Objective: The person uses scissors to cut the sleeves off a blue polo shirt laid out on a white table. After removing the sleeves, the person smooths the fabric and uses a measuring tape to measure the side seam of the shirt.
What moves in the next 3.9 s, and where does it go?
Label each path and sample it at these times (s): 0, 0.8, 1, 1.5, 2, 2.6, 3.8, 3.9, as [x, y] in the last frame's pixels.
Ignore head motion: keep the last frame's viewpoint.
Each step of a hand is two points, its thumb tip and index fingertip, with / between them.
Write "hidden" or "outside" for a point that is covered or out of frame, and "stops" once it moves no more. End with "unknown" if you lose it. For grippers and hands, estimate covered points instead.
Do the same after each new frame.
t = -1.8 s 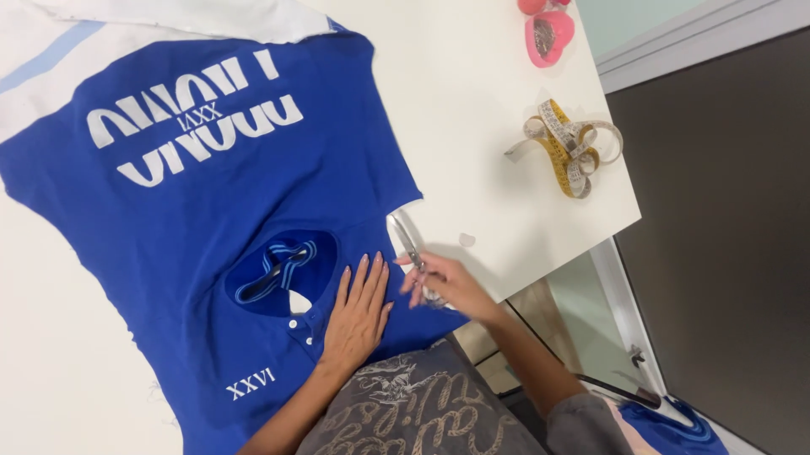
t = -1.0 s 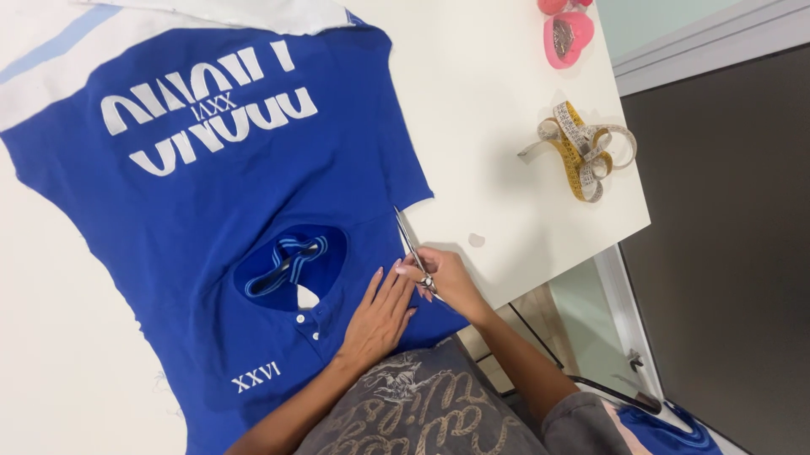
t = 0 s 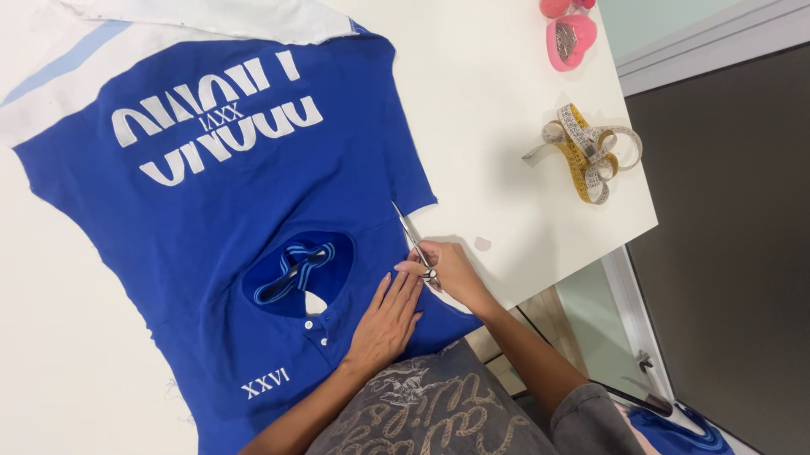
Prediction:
large silver scissors: [416, 250] [413, 249] [412, 246] [407, 236] [401, 225] [396, 216] [390, 210] [389, 204]
left hand: [422, 310]/[422, 278] [421, 311]/[421, 282] [420, 311]/[420, 282] [421, 311]/[422, 280] [420, 312]/[422, 278] [433, 278]/[425, 255] [435, 264]/[424, 238] [436, 265]/[422, 240]
right hand: [401, 267]/[408, 263] [396, 265]/[403, 264] [390, 262]/[400, 263] [383, 251]/[396, 253] [374, 241]/[389, 244] [373, 231]/[385, 239] [366, 220]/[381, 228] [364, 217]/[379, 227]

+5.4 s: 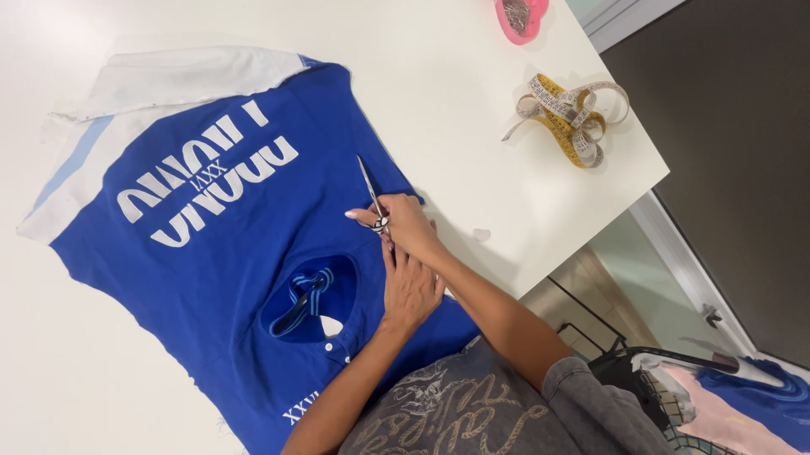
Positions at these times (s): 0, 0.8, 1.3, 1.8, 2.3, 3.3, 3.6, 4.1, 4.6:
large silver scissors: [375, 202] [364, 184] [361, 178] [355, 164] [352, 146] [349, 130] [349, 121] [349, 120] [449, 107]
right hand: [350, 213]/[368, 223] [336, 197]/[355, 211] [330, 188]/[350, 204] [323, 170]/[342, 192] [321, 148]/[334, 169] [317, 134]/[330, 156] [317, 123]/[327, 142] [317, 121]/[329, 141] [420, 137]/[446, 114]

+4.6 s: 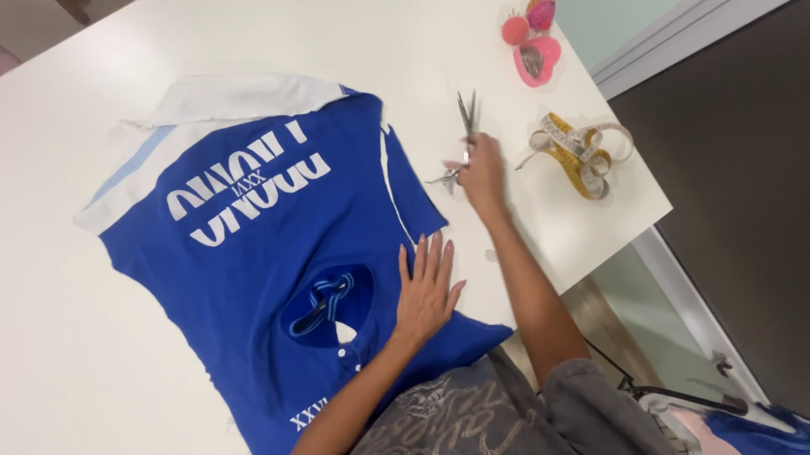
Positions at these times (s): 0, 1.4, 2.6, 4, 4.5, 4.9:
blue and white polo shirt: [294, 263] [294, 263] [310, 219] [301, 207] [301, 208] [325, 219]
large silver scissors: [467, 136] [490, 160] [400, 188] [394, 167] [435, 152] [514, 163]
left hand: [465, 280]/[452, 242] [364, 122]/[356, 94] [380, 125]/[387, 111] [372, 118]/[377, 90] [373, 114]/[377, 86] [389, 103]/[390, 92]
right hand: [439, 162]/[464, 143] [489, 174]/[509, 152] [378, 206]/[396, 198] [368, 178]/[392, 172] [403, 160]/[419, 156] [513, 187]/[521, 147]

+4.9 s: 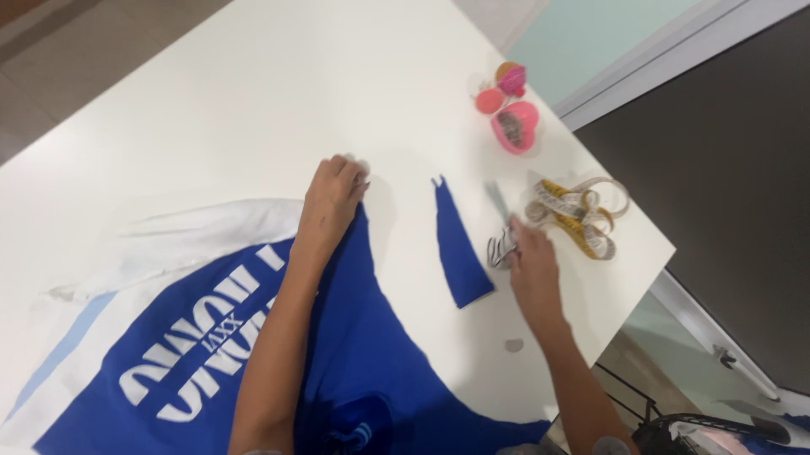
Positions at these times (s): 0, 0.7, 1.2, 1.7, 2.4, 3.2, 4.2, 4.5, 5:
blue and white polo shirt: [319, 354] [319, 354] [316, 415] [301, 375] [354, 447] [356, 436] [356, 436] [348, 430] [321, 385]
tapered blue fabric scrap: [458, 253] [423, 174] [435, 170] stops
left hand: [363, 187]/[363, 177] [309, 271]/[314, 240] [225, 353]/[198, 319] [204, 289]/[172, 260] outside outside outside outside [308, 353]/[273, 331]
right hand: [512, 257]/[514, 216] [391, 220]/[400, 172] [427, 454]/[405, 414] [406, 411]/[390, 376] [501, 436]/[504, 401] [574, 315]/[584, 282] [568, 308]/[579, 279] [480, 431]/[475, 411] [424, 430]/[412, 400]

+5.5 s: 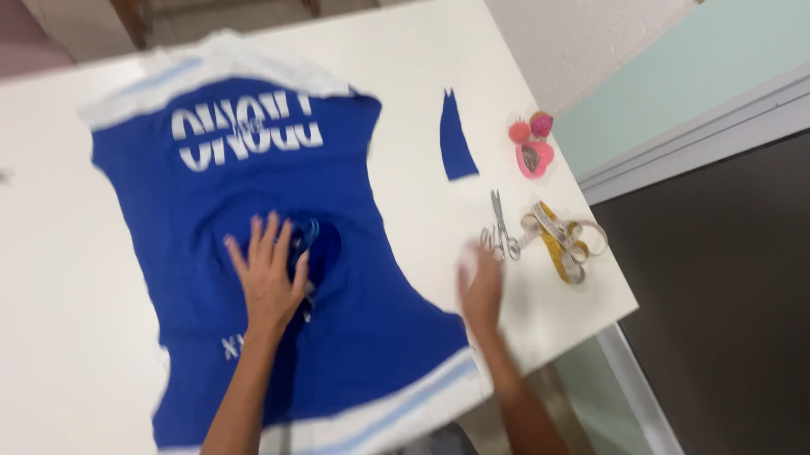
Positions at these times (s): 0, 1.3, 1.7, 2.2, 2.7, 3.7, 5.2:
blue and white polo shirt: [285, 253] [273, 267] [270, 264] [270, 264] [272, 191] [250, 137] [234, 260]
large silver scissors: [500, 230] [405, 270] [444, 240] [507, 258] [499, 232] stops
left hand: [307, 253]/[291, 222] [356, 249]/[354, 250] [395, 259]/[386, 230] [372, 220]/[370, 197] [307, 100]/[305, 74] [225, 113]/[213, 84] [185, 405]/[140, 392]
right hand: [459, 259]/[475, 243] [404, 286]/[401, 263] [441, 268]/[447, 238] [511, 288]/[515, 259] [359, 364]/[351, 323] [328, 308]/[336, 263] [422, 320]/[410, 291]

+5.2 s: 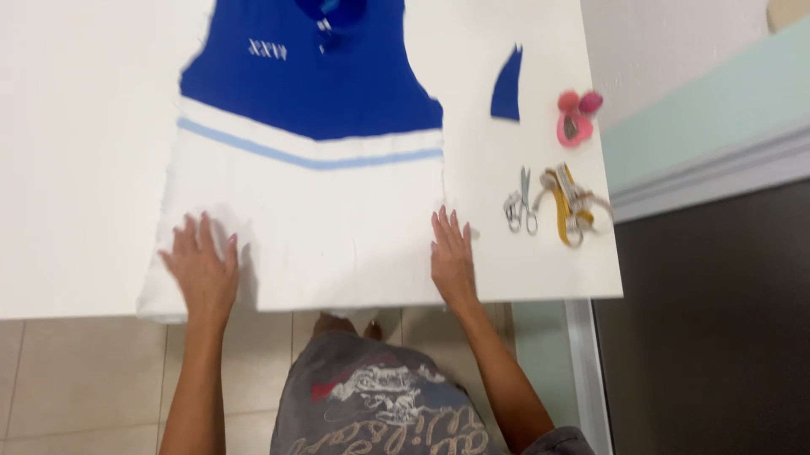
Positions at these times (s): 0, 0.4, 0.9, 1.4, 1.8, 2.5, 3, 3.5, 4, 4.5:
blue and white polo shirt: [310, 133] [312, 99] [317, 65] [323, 65] [329, 144] [328, 183] [294, 167] stops
left hand: [235, 239]/[205, 216] [286, 74]/[275, 45] [299, 19]/outside [242, 169]/[228, 141] [229, 265]/[210, 239] [227, 286]/[215, 258] [315, 265]/[321, 237] [337, 254]/[352, 230] [348, 254]/[361, 229] [379, 272]/[399, 247]
right hand: [433, 242]/[432, 214] [377, 111]/[391, 79] [381, 66]/[394, 39] [415, 209]/[423, 180] [448, 273]/[453, 249] [449, 297]/[438, 278] [370, 268]/[367, 241] [355, 237]/[354, 209] [380, 230]/[375, 203] [419, 222]/[420, 196]

